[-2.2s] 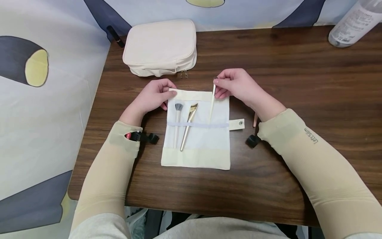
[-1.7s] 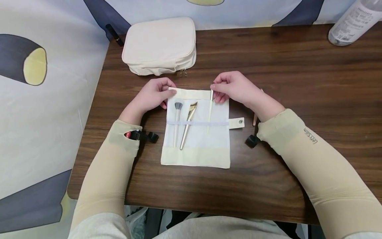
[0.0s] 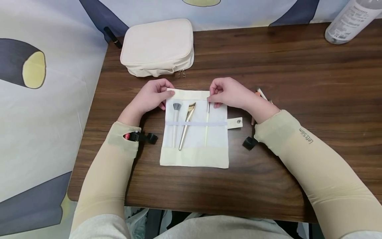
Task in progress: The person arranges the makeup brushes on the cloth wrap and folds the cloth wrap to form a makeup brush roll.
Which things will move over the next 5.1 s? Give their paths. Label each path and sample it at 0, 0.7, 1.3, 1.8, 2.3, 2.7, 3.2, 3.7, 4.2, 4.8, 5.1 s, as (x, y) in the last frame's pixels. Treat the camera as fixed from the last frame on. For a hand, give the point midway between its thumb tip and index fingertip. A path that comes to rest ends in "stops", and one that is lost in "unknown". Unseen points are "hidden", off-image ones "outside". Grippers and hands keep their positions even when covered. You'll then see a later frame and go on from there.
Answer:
short pink makeup brush: (253, 120) (253, 120) (253, 120) (254, 110) (248, 109) (245, 106) (227, 103) (207, 102) (203, 102) (200, 113) (199, 119)
right hand: (205, 97) (207, 95) (240, 86) (248, 103) (244, 103) (240, 98) (223, 95) (204, 94) (199, 95) (197, 102) (197, 109)

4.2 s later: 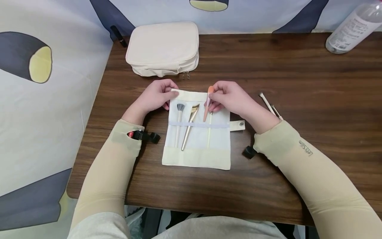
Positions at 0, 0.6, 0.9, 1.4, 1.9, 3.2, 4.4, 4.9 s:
short pink makeup brush: (208, 104) (204, 114) (202, 120) (200, 129) stops
thin beige makeup brush: (277, 113) (277, 113) (277, 113) (277, 113) hidden (293, 126) (244, 108) (228, 105)
right hand: (204, 96) (201, 103) (201, 110) (200, 117) (214, 105) (276, 114) (242, 90) (225, 89)

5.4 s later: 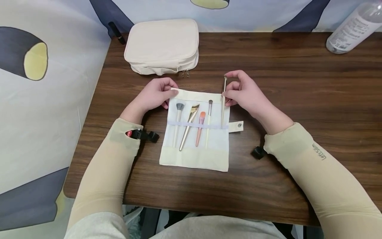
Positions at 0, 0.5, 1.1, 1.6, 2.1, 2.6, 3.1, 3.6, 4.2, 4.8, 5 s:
thin beige makeup brush: (223, 102) (221, 103) (221, 101) (216, 115) (216, 121) stops
right hand: (220, 83) (220, 83) (220, 84) (213, 95) (212, 99) stops

